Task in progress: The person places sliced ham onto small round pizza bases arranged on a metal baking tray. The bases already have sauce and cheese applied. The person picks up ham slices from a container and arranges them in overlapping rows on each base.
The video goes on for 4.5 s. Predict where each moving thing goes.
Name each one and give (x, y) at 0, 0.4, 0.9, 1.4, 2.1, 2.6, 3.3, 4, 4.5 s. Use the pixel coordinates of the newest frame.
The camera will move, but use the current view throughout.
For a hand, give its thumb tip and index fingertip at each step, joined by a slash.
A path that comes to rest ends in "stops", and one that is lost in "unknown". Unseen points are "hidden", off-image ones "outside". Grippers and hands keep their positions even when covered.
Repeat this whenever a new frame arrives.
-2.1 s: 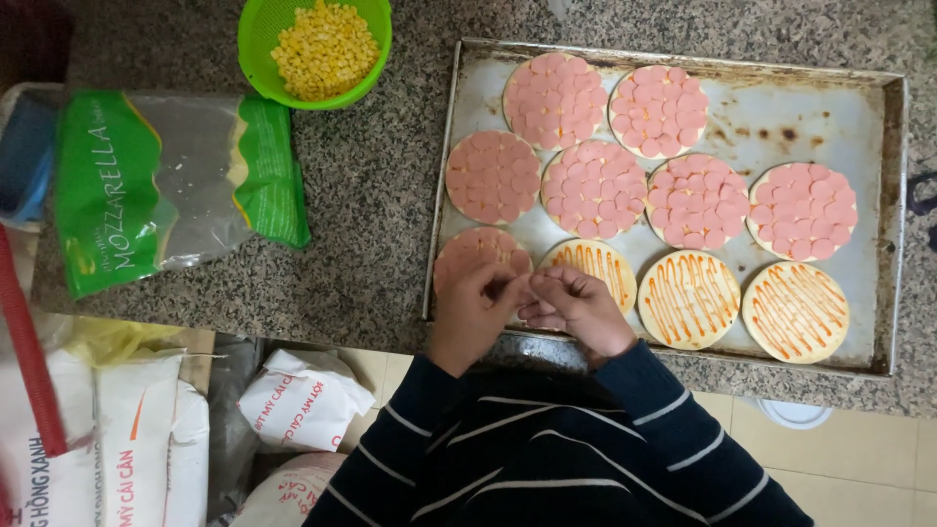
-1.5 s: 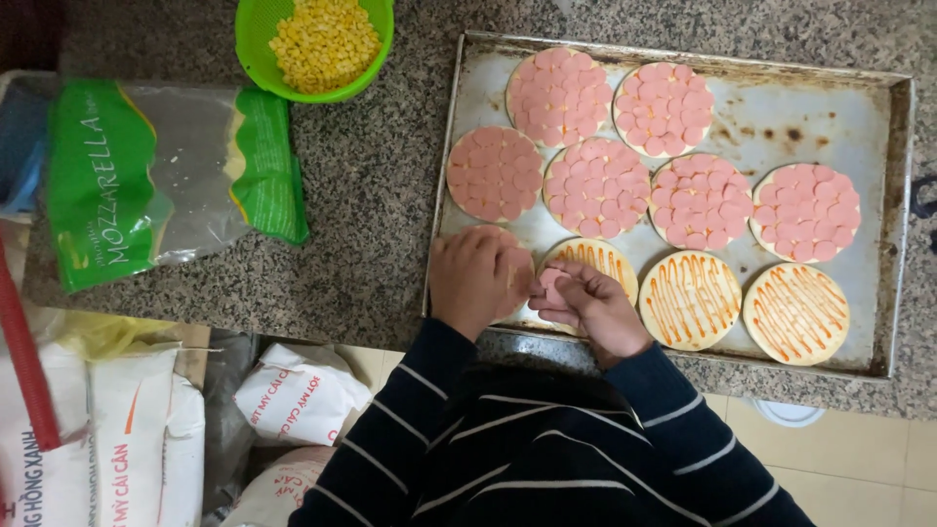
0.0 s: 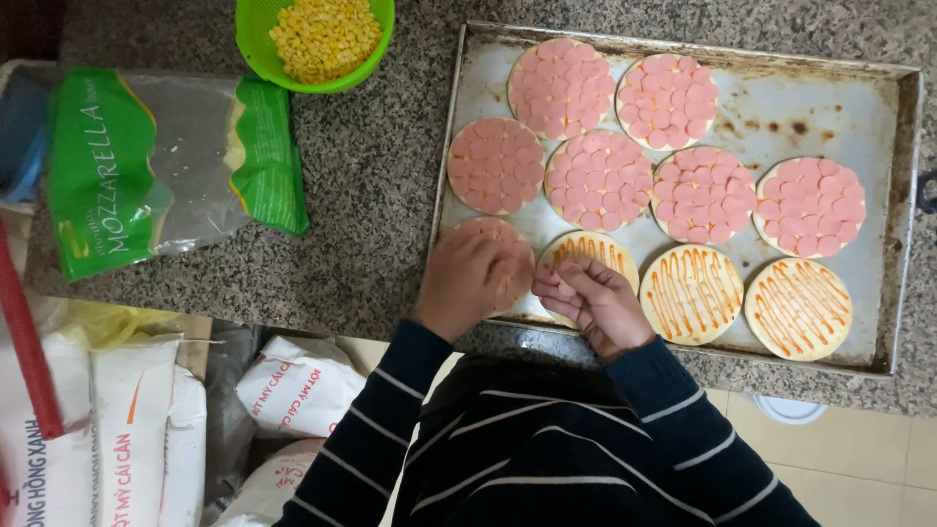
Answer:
left hand: (516, 257)/(504, 263) (522, 255)/(498, 256) (547, 266)/(537, 273) (533, 261)/(528, 265) (509, 271)/(496, 283) (512, 262)/(497, 274) (538, 288)/(535, 278) (475, 266)/(471, 284) (504, 280)/(487, 294)

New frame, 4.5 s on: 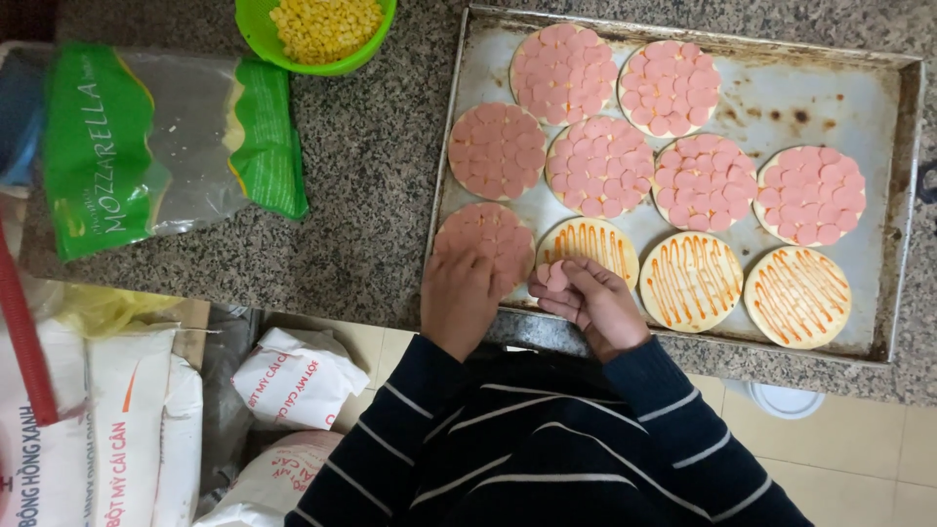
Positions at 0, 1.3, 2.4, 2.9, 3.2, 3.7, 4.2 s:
handful of ham slices: (553, 275) (585, 275) (652, 259) (642, 259) (627, 278) (636, 266) (639, 266)
round ham slice: hidden (570, 270) (590, 228) stops
round ham slice: hidden hidden hidden hidden (615, 272) (579, 238) (587, 245)
left hand: (504, 266)/(488, 280) (579, 268)/(575, 257) (595, 225)/(581, 232) (608, 222)/(593, 235) (636, 253)/(629, 241) (590, 227)/(575, 242) (603, 237)/(580, 248)
right hand: (564, 262)/(552, 267) (594, 263)/(584, 266) (658, 248)/(650, 254) (650, 252)/(635, 251) (623, 268)/(611, 260) (636, 264)/(629, 247) (639, 262)/(631, 256)

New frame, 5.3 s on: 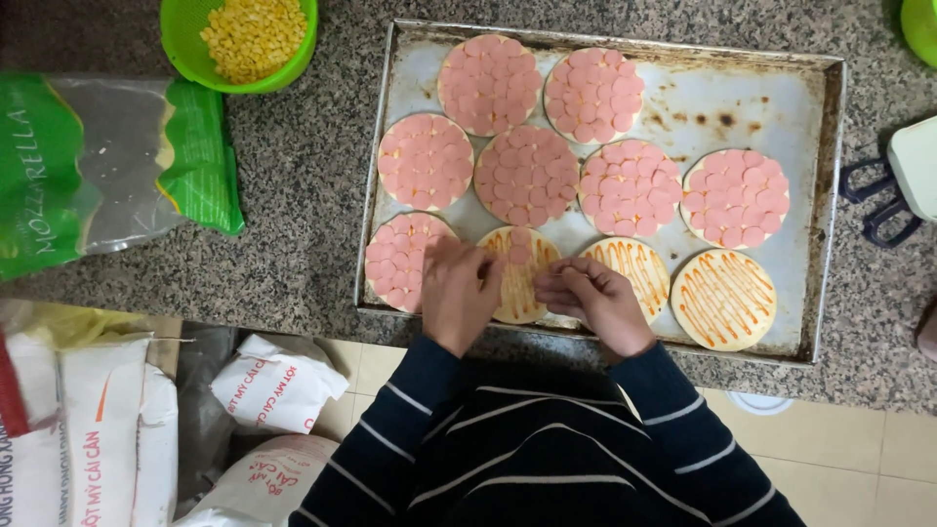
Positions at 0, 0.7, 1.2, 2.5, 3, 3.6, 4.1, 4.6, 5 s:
round ham slice: (490, 268) (513, 273) stops
left hand: (504, 262)/(495, 263) (519, 267)/(503, 285) (503, 261)/(490, 275) (893, 373)/(892, 359) (921, 376)/(921, 361) (921, 383)/(916, 369) (913, 376)/(906, 363) (902, 380)/(903, 363) outside
right hand: (563, 270)/(545, 266) (560, 274)/(546, 275) (576, 271)/(561, 271) outside outside outside outside outside outside

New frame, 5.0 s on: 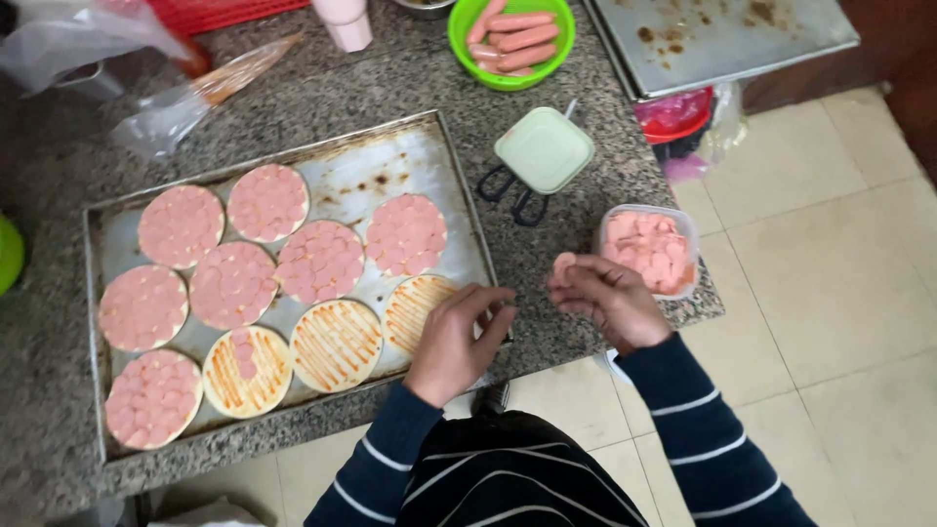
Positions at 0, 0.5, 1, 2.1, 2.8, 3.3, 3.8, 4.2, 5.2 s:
handful of ham slices: (565, 269) (433, 324) (343, 354) (296, 371) (286, 368) (285, 375) (283, 393) (273, 400) (289, 387)
round ham slice: hidden (426, 321) (230, 394) (234, 392) (255, 386) (238, 391) hidden hidden (251, 387)
round ham slice: hidden hidden hidden hidden hidden hidden (271, 388) (265, 394) (251, 406)
left hand: (510, 311)/(515, 296) (409, 328)/(406, 322) (225, 389)/(229, 394) (220, 390)/(215, 398) (239, 409)/(244, 394) (217, 411)/(224, 396) (216, 396)/(222, 398) (225, 410)/(221, 409) (235, 407)/(232, 414)
right hand: (568, 272)/(559, 265) (433, 326)/(427, 322) (337, 349)/(329, 344) (289, 356)/(290, 355) (280, 360)/(277, 358) (277, 367)/(279, 363) (274, 380)/(279, 377) (263, 379)/(263, 378) (282, 367)/(281, 384)

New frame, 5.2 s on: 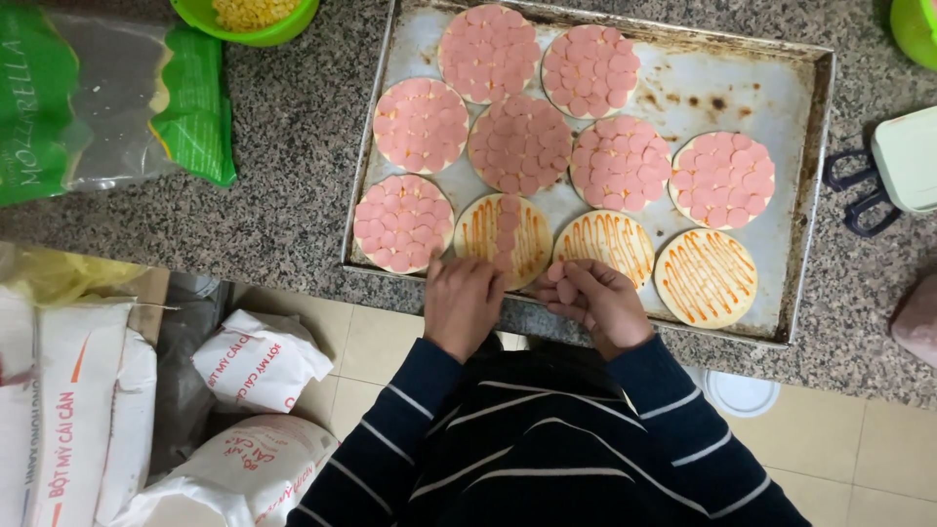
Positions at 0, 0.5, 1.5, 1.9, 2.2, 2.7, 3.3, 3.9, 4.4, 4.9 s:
handful of ham slices: (562, 283) (551, 279) (547, 241) (544, 241) (544, 240) (548, 238) (540, 233) (538, 240) stops
left hand: (502, 276)/(493, 280) (501, 270)/(486, 278) (497, 198)/(488, 200) (486, 197)/(472, 209) (479, 195)/(469, 199) (490, 199)/(488, 203) (518, 207)/(517, 198) (476, 206)/(468, 212) (474, 205)/(461, 212) (477, 204)/(461, 219)
right hand: (567, 260)/(551, 275) (560, 260)/(543, 269) (543, 237)/(539, 220) (544, 237)/(539, 226) (546, 231)/(539, 228) (549, 228)/(541, 225) (542, 234)/(535, 226) (538, 242)/(534, 229) (534, 241)/(532, 234) (533, 241)/(530, 236)

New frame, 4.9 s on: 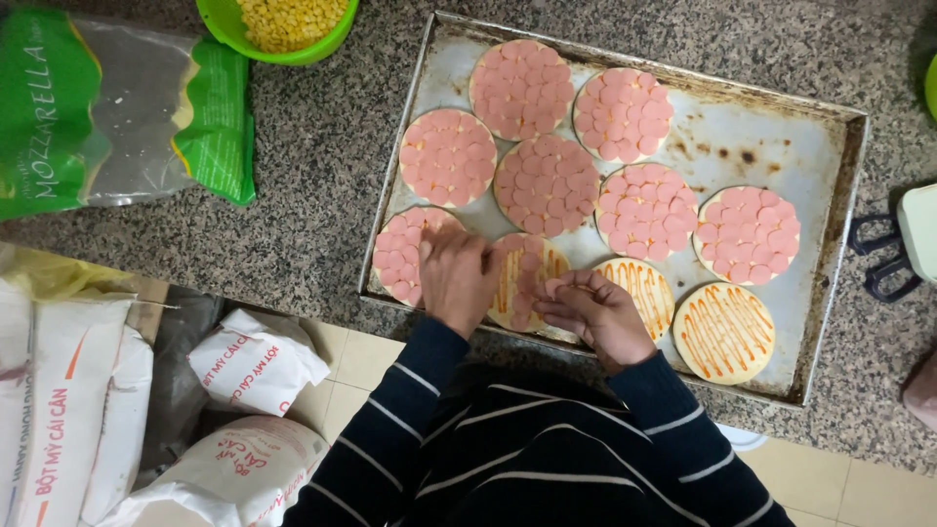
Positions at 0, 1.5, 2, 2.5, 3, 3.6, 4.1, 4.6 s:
round ham slice: hidden (462, 270) (480, 266) (483, 265) (488, 267) (506, 271) (506, 271) hidden
left hand: (502, 248)/(485, 261) (473, 261)/(469, 260) (483, 251)/(473, 261) (478, 269)/(477, 265) (490, 274)/(502, 265) (764, 357)/(760, 350) (922, 417)/(920, 411) (877, 379)/(893, 373)
right hand: (557, 289)/(553, 282) (549, 288)/(540, 282) (556, 285)/(544, 283) (558, 285)/(546, 286) (575, 294)/(564, 293) (877, 390)/(861, 381) outside outside

